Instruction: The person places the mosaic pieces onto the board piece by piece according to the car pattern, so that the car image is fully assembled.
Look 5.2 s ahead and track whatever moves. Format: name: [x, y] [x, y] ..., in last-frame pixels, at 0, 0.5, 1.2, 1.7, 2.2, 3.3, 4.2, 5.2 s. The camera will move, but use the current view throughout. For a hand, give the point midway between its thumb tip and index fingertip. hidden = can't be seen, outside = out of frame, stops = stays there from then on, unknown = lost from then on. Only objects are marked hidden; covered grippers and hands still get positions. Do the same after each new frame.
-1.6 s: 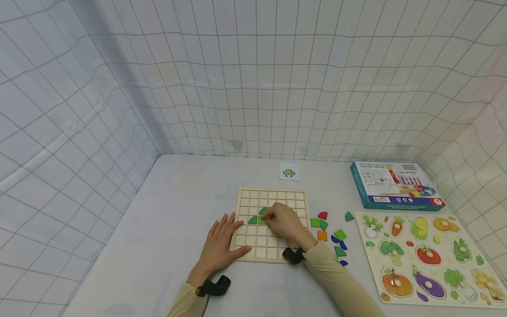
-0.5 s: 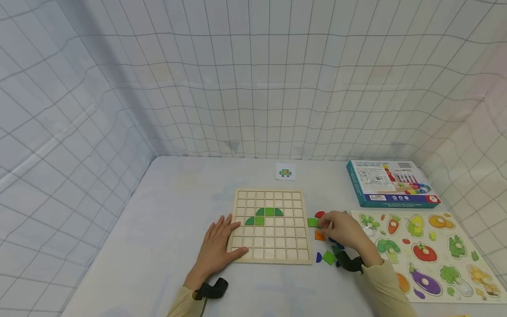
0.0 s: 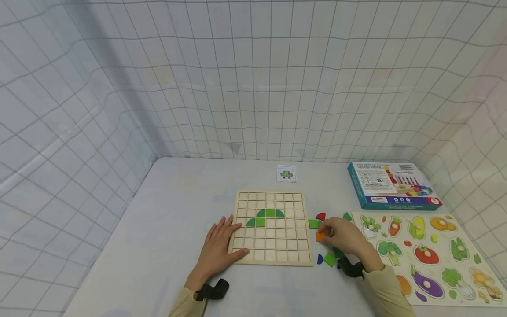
orange square tile: [321, 237] [321, 236] [319, 233] [289, 225] [272, 222] stops
right hand: [312, 238] [313, 237] [308, 233] [280, 227] [264, 222] [264, 222] [296, 214] [311, 216]

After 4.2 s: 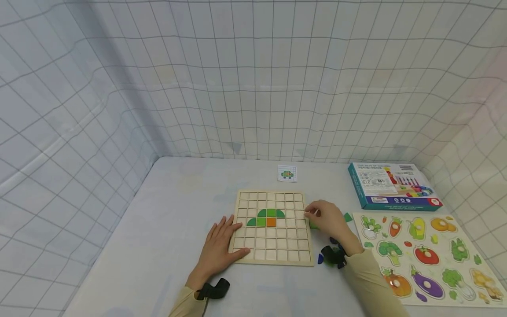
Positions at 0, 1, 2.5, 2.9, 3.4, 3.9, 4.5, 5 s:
red quarter-circle tile: hidden [321, 216] [325, 213] [307, 214] [285, 218] [281, 221] stops
right hand: [297, 214] [311, 216] [314, 216] [296, 217] [275, 222] stops

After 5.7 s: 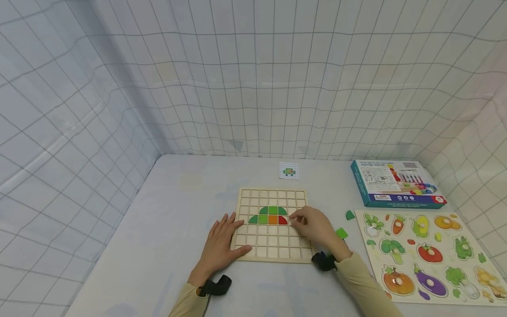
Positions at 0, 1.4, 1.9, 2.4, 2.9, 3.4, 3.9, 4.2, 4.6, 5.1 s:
dark green quarter-circle tile: hidden [325, 221] [326, 223] [328, 219] [318, 216] [304, 214] [295, 218] stops
right hand: [283, 221] [317, 224] [318, 225] [321, 223] [311, 218] [298, 215] [287, 216] stops

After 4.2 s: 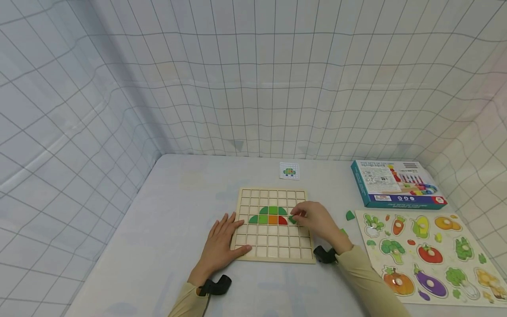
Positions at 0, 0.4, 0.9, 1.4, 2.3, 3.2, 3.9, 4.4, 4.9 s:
right hand: [284, 217] [284, 216] [284, 217] [285, 219] [285, 221] [309, 214] [328, 227] [332, 243] [339, 231]

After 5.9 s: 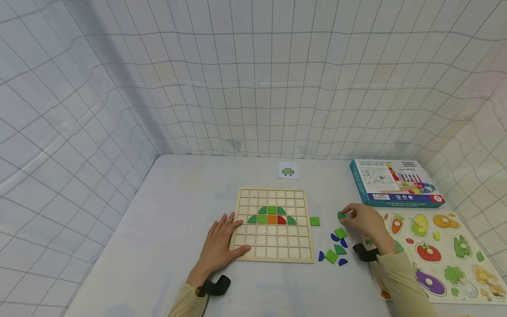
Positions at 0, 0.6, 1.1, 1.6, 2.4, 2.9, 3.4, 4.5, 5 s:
dark green quarter-circle tile: [341, 215] [339, 214] [332, 212] [286, 219] [252, 226] stops
right hand: [333, 218] [330, 217] [321, 213] [277, 222] [244, 226] [245, 227] [244, 229] [284, 222] [310, 218]

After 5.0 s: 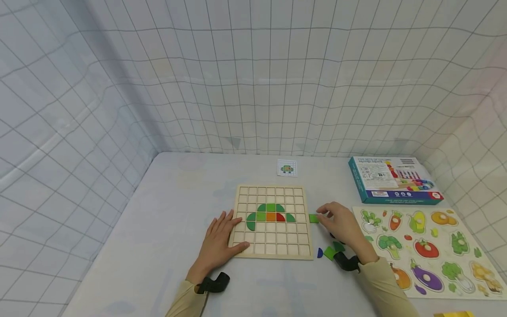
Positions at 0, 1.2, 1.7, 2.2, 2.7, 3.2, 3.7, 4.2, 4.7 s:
light green square tile: [314, 218] [317, 221] [316, 223] [298, 221] [267, 225] [260, 224] stops
right hand: [309, 215] [307, 222] [305, 224] [286, 223] [259, 227] [252, 226] [252, 225] [252, 226] [257, 227]

